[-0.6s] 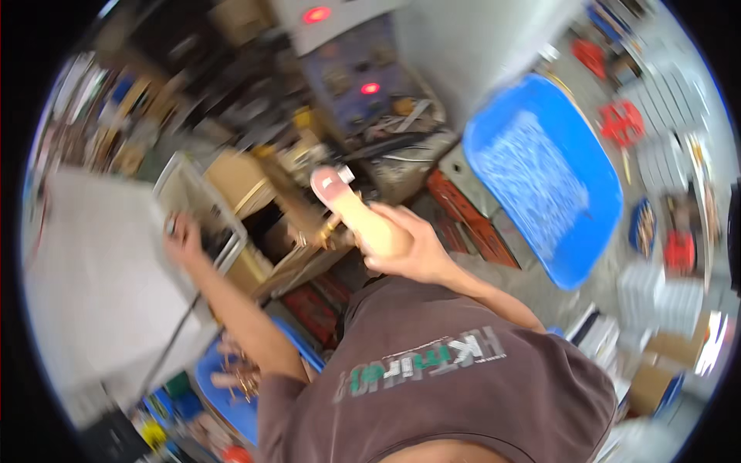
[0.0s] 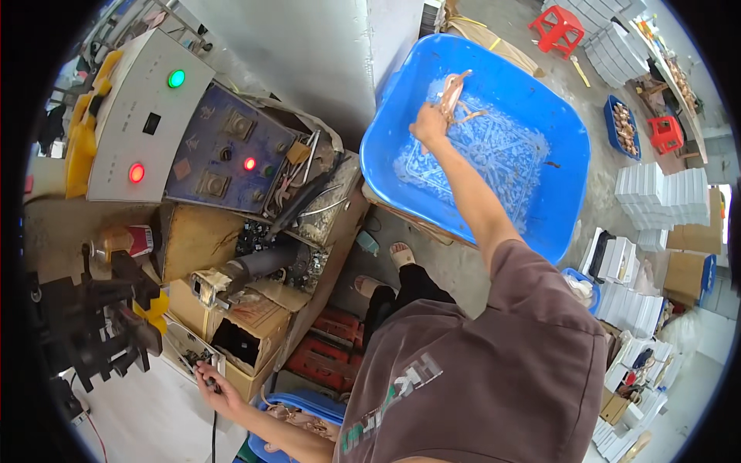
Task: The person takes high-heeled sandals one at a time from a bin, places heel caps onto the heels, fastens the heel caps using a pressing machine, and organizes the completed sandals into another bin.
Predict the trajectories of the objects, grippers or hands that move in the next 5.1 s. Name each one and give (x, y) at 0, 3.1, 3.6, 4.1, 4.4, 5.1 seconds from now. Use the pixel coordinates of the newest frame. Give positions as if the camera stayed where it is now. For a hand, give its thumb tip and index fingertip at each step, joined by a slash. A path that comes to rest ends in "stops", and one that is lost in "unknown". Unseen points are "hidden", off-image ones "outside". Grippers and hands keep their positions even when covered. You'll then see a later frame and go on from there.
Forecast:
pink studded high-heeled sandal: (449, 98) hidden hidden hidden hidden (416, 136)
pink studded high-heeled sandal: hidden (355, 436) (355, 436) (355, 436) (349, 437) (288, 449)
left hand: (196, 375)/(194, 365) (225, 291)/(238, 286) (223, 303)/(232, 294) (312, 442)/(305, 440) (352, 444)/(341, 442) (284, 460)/(287, 459)

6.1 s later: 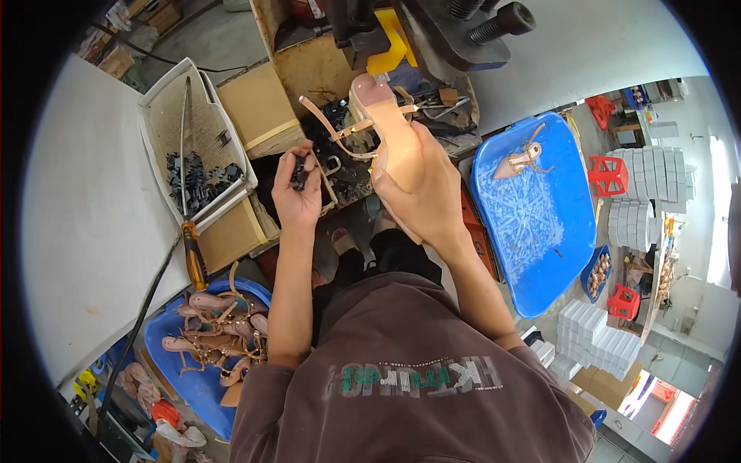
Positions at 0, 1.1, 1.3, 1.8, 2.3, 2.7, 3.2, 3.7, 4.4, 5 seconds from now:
pink studded high-heeled sandal: (389, 133) (391, 155) (396, 158) (398, 157) (396, 157) (386, 142) (563, 198) (523, 175) (524, 178) (526, 182)
pink studded high-heeled sandal: hidden hidden hidden hidden hidden hidden hidden hidden (265, 338) (317, 355)
handful of black heel caps: (299, 171) (293, 165) (296, 166) (300, 162) (301, 167) (286, 166) (279, 154) hidden hidden hidden
left hand: (288, 157)/(296, 150) (274, 154)/(283, 144) (278, 153)/(286, 144) (289, 146)/(293, 144) (290, 147)/(294, 144) (276, 147)/(282, 147) (272, 126)/(273, 124) (364, 90)/(358, 83) (242, 320)/(238, 322) (267, 367)/(272, 353)
right hand: (383, 174)/(420, 123) (371, 175)/(410, 121) (373, 172)/(412, 120) (378, 168)/(412, 120) (374, 175)/(412, 121) (372, 171)/(402, 124) (538, 197)/(552, 182) (499, 171)/(504, 170) (484, 138)/(493, 126) (417, 344)/(337, 272)

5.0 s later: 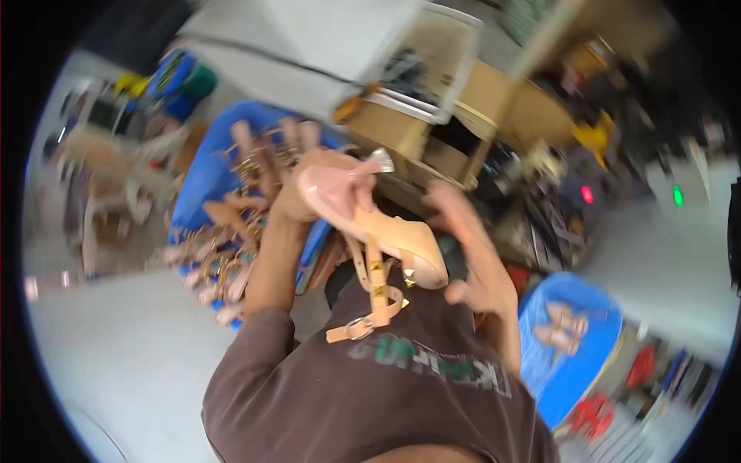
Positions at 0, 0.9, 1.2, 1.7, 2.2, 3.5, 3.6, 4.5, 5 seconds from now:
pink studded high-heeled sandal: (373, 226) (543, 197) (544, 195) (544, 198) (539, 202) (537, 201) (537, 198) (543, 355) (547, 351)
handful of black heel caps: hidden (462, 151) (461, 148) (460, 149) (454, 139) (462, 144) (456, 145) (522, 113) hidden
left hand: (340, 186)/(348, 189) (469, 136)/(473, 142) (467, 135)/(472, 142) (465, 134)/(472, 139) (457, 128)/(466, 131) (467, 132)/(474, 131) (466, 133)/(470, 128) (540, 126)/(538, 118) (501, 174)/(507, 181)
right hand: (437, 299)/(446, 205) (520, 213)/(562, 210) (520, 212)/(561, 208) (519, 211)/(562, 209) (512, 208)/(560, 207) (513, 210)/(555, 196) (514, 209)/(554, 196) (537, 337)/(549, 342) (561, 336)/(570, 340)

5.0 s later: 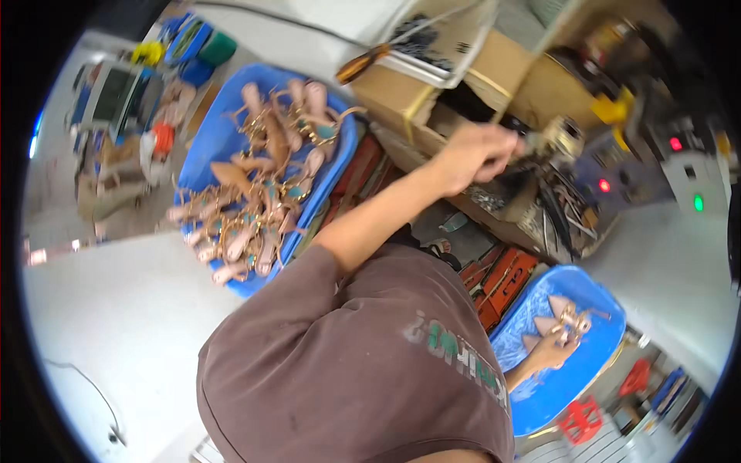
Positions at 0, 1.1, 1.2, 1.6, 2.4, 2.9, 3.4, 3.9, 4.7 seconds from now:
pink studded high-heeled sandal: (301, 179) (380, 193) (450, 209) (547, 189) (555, 174) (550, 177) (547, 174) (547, 176) (541, 154)
handful of black heel caps: hidden hidden hidden hidden (477, 122) (479, 117) (473, 109) (468, 112) (467, 100)
left hand: (508, 142)/(516, 151) (291, 158)/(350, 131) (409, 149)/(443, 155) (511, 137)/(496, 150) (486, 107)/(489, 109) (485, 105)/(486, 105) (470, 89)/(481, 97) (471, 93)/(484, 99) (473, 90)/(475, 96)
right hand: (564, 329)/(572, 334) (400, 275)/(429, 175) (442, 280)/(488, 214) (522, 214)/(570, 211) (532, 186)/(572, 189) (529, 186)/(573, 189) (527, 179)/(580, 182) (529, 176)/(569, 177) (518, 168)/(561, 167)

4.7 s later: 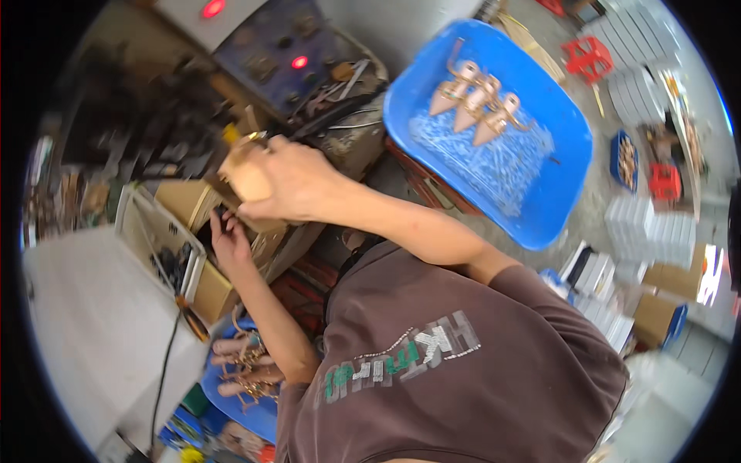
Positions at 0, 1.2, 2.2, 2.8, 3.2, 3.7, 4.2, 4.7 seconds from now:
pink studded high-heeled sandal: (247, 171) (511, 130) (515, 138) stops
pink studded high-heeled sandal: hidden hidden (251, 375) (302, 220) (248, 175) (230, 177) (229, 184) (238, 191)
handful of black heel caps: (222, 215) hidden hidden hidden (240, 222) (237, 211) (227, 215) (227, 214)
left hand: (212, 211)/(219, 207) (205, 159)/(207, 151) (246, 373)/(238, 381) (220, 289)/(250, 229) (218, 208)/(237, 196) (222, 207)/(229, 202) (216, 211)/(221, 200) (213, 213)/(218, 202)
right hand: (253, 208)/(255, 150) (491, 119)/(505, 118) (329, 204)/(320, 186) (346, 272)/(308, 193) (276, 211)/(283, 137) (260, 208)/(263, 142) (255, 212)/(262, 142) (254, 219)/(264, 140)

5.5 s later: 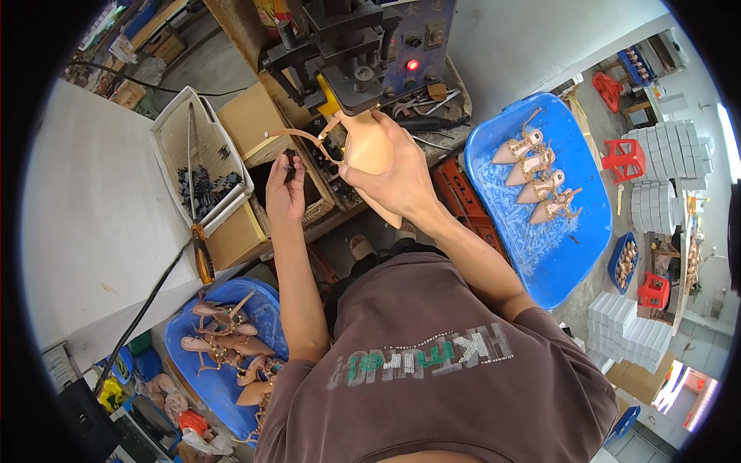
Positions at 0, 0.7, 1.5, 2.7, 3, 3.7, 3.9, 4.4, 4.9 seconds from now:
pink studded high-heeled sandal: (368, 150) (369, 150) (572, 231) (554, 232) stops
pink studded high-heeled sandal: (219, 314) (219, 314) (219, 314) (219, 314) (219, 314) (282, 319) (371, 223) (365, 128) (363, 130)
left hand: (280, 160)/(286, 151) (275, 162)/(280, 149) (293, 78)/(283, 71) (296, 121)/(298, 110) (240, 303)/(248, 294) (246, 334)/(253, 303) (310, 220)/(337, 209) (278, 157)/(296, 150) (285, 157)/(291, 149)
right hand: (350, 172)/(382, 110) (344, 176)/(378, 114) (552, 230)/(561, 222) (419, 213)/(422, 189) (442, 213)/(449, 198) (376, 330)/(314, 261) (406, 282)/(394, 199) (361, 167)/(391, 116) (355, 161)/(382, 119)

